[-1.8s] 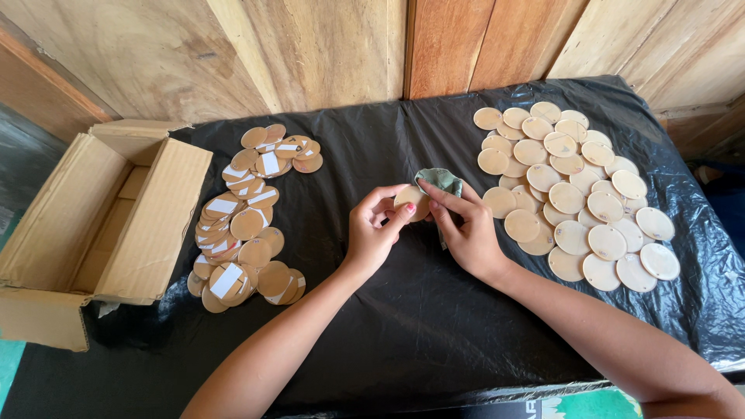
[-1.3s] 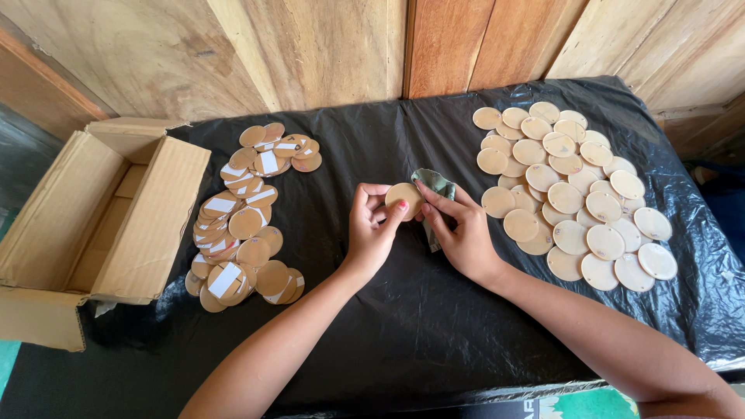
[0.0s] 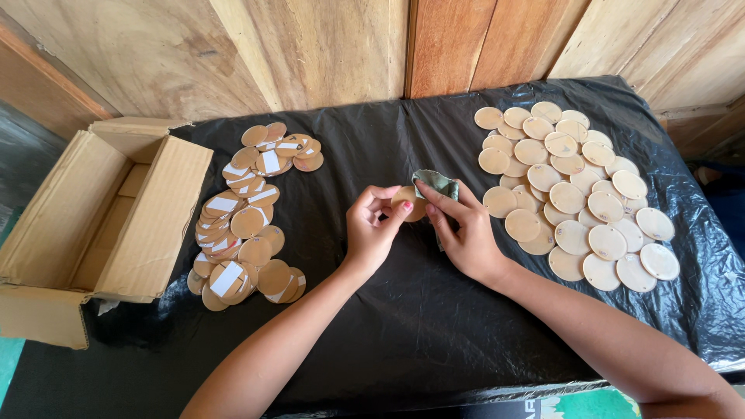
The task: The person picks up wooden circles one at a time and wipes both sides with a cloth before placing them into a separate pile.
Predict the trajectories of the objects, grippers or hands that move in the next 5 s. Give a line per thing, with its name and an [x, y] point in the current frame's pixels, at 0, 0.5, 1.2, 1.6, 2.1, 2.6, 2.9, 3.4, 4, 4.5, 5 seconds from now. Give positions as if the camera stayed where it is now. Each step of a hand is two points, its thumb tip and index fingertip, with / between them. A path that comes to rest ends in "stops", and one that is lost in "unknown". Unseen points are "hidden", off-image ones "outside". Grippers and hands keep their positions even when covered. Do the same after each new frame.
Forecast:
green cloth: [436, 184] [435, 186] [416, 209] [439, 188] [435, 185] [438, 186] [432, 184] [416, 193] [419, 192] [444, 169] [440, 168]
wooden circle: [409, 204] [401, 198] [404, 215] [394, 190] [497, 226] [530, 164] [522, 166] stops
wooden circle: [247, 222] [247, 222] [247, 222] [247, 222] [247, 222] [247, 222] [247, 222] [250, 225] [254, 228] [373, 212] [379, 181]
left hand: [409, 200]/[397, 189] [401, 198]/[375, 182] [416, 224]/[390, 193] [398, 193]/[358, 184] [511, 226]/[520, 215] [547, 157]/[548, 162] [525, 156]/[542, 150] [268, 177]/[275, 172] [266, 241]/[251, 199] [384, 229]/[371, 187] [384, 181]/[372, 156]
right hand: [432, 205]/[420, 183] [433, 205]/[420, 188] [411, 223]/[408, 217] [440, 197]/[427, 195] [443, 199]/[433, 189] [437, 212]/[437, 208] [435, 208]/[433, 199] [420, 214]/[408, 199] [419, 210]/[407, 197] [444, 184]/[432, 161] [433, 181]/[427, 147]

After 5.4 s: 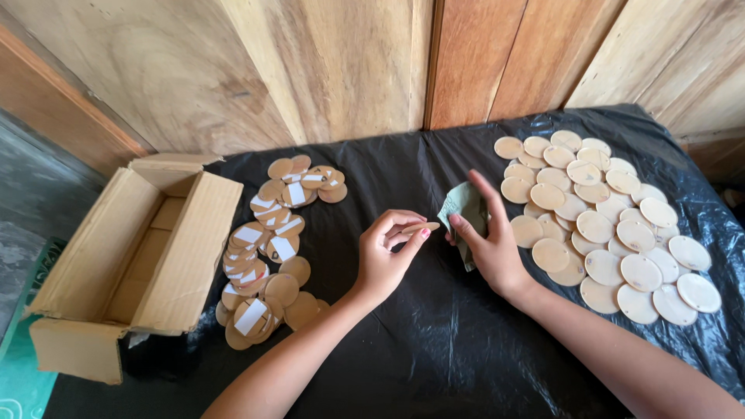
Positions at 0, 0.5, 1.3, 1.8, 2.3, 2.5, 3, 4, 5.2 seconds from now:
green cloth: [463, 212] [457, 222] [446, 225] [442, 226] [431, 212] [426, 219] [430, 207] stops
left hand: [430, 229]/[423, 220] [427, 231]/[419, 211] [422, 229]/[414, 210] [418, 227]/[403, 217] [420, 228]/[403, 219] [421, 228]/[405, 218] [410, 222]/[402, 203] [420, 231]/[414, 213] [425, 236]/[414, 222]
right hand: [451, 212]/[469, 167] [443, 219]/[446, 211] [432, 237]/[435, 218] [429, 242]/[431, 221] [439, 233]/[433, 227] [436, 234]/[439, 223] [439, 238]/[428, 223] [449, 234]/[432, 214] [449, 235]/[432, 215]

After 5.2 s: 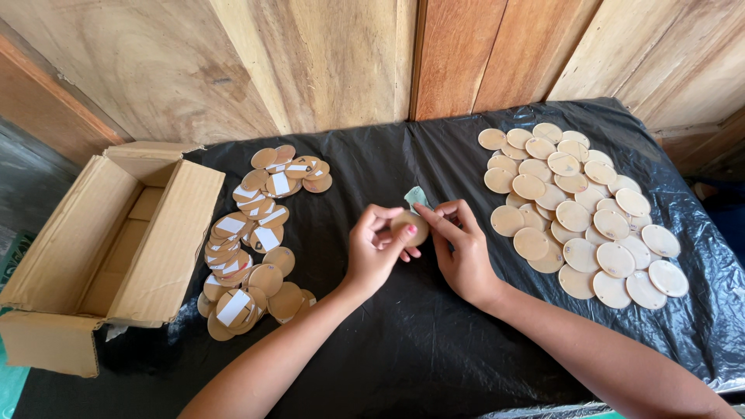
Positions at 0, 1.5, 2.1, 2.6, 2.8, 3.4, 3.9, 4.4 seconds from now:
green cloth: [417, 198] [409, 206] [407, 209] [405, 208] [411, 209] [411, 202] stops
wooden circle: [410, 228] [407, 227] [413, 232] [416, 234] [386, 212] [402, 221] [386, 209] [402, 221]
left hand: [411, 226]/[401, 213] [406, 222]/[394, 214] [412, 227]/[402, 219] [413, 228]/[403, 221] [378, 209]/[372, 203] [408, 223]/[385, 192] [390, 210]/[372, 199] [406, 222]/[395, 205]

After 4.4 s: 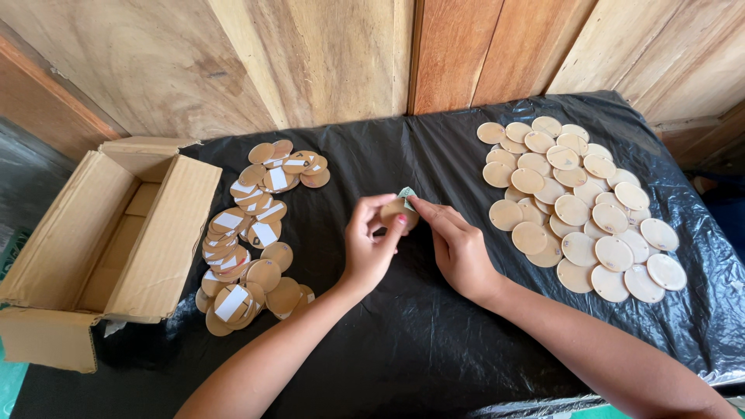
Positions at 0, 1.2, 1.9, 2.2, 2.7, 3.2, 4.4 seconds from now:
wooden circle: [399, 215] [406, 221] [386, 209] [399, 216] [387, 210] [390, 213] [408, 230]
left hand: [403, 217]/[392, 199] [407, 220]/[397, 203] [386, 208]/[364, 185] [398, 214]/[375, 187] [390, 208]/[368, 191] [396, 209]/[378, 196] [415, 226]/[388, 194]
right hand: [434, 221]/[413, 200] [435, 222]/[413, 198] [429, 224]/[405, 203] [431, 224]/[409, 201] [430, 225]/[406, 203] [433, 222]/[405, 204] [432, 218]/[401, 211]

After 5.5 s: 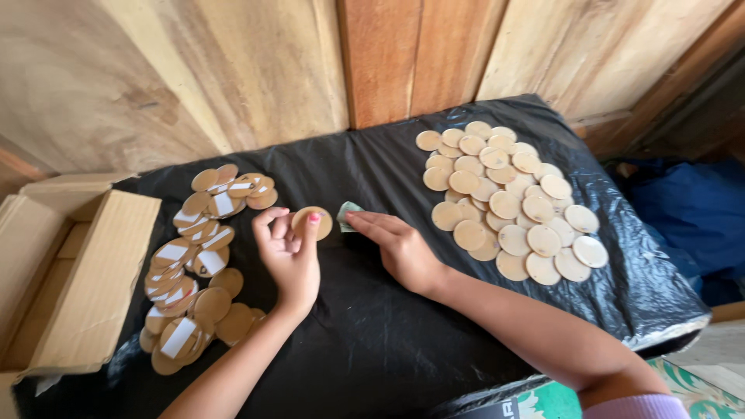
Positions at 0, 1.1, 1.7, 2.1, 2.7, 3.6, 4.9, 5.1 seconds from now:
green cloth: [349, 214] [368, 221] [365, 218] [369, 217] [364, 212] [348, 222] stops
wooden circle: [312, 223] [505, 262] stops
wooden circle: hidden hidden hidden hidden [212, 213] [331, 227] [352, 241] [334, 232]
wooden circle with white label: hidden hidden hidden hidden [268, 235] [250, 241] stops
left hand: [310, 219]/[283, 215] [509, 263]/[526, 246] [253, 248]/[224, 216] [233, 235]/[231, 227] [213, 223]/[212, 214] [334, 232]/[314, 215] [353, 245]/[340, 231] [335, 238]/[319, 225]
right hand: [377, 229]/[348, 218] [371, 242]/[349, 233] [377, 242]/[351, 229] [378, 244]/[354, 228] [386, 230]/[355, 219] [371, 238]/[348, 215] stops

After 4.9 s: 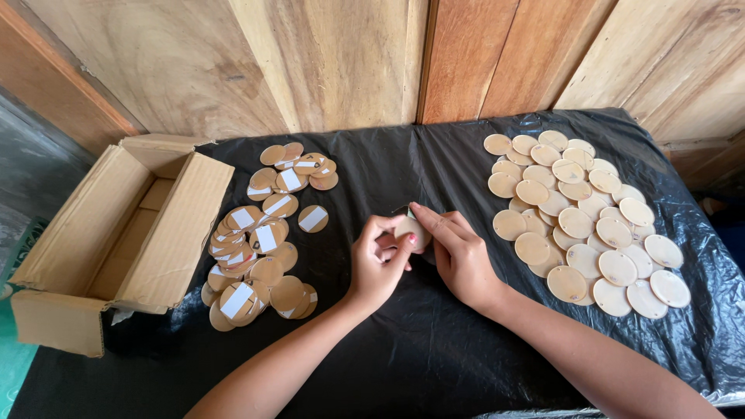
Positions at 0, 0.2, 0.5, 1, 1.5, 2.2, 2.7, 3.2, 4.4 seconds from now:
green cloth: [413, 215] [409, 215] [408, 212] [411, 212] [411, 217] [413, 240] [415, 219] [416, 241] [415, 228]
wooden circle: [411, 234] [396, 222] [404, 228] [400, 225] [401, 224] [389, 215] [410, 228] [392, 217] [404, 226]
left hand: [412, 238]/[401, 222] [396, 228]/[382, 213] [403, 231]/[393, 216] [396, 225]/[388, 207] [401, 226]/[384, 208] [399, 225]/[377, 197] [413, 236]/[402, 202] [396, 226]/[380, 195] [410, 235]/[396, 201]
right hand: [441, 230]/[414, 207] [437, 231]/[412, 207] [438, 232]/[416, 206] [436, 233]/[415, 206] [431, 233]/[413, 208] [423, 232]/[411, 215] [431, 226]/[417, 210] [425, 233]/[412, 211] [427, 233]/[416, 207]

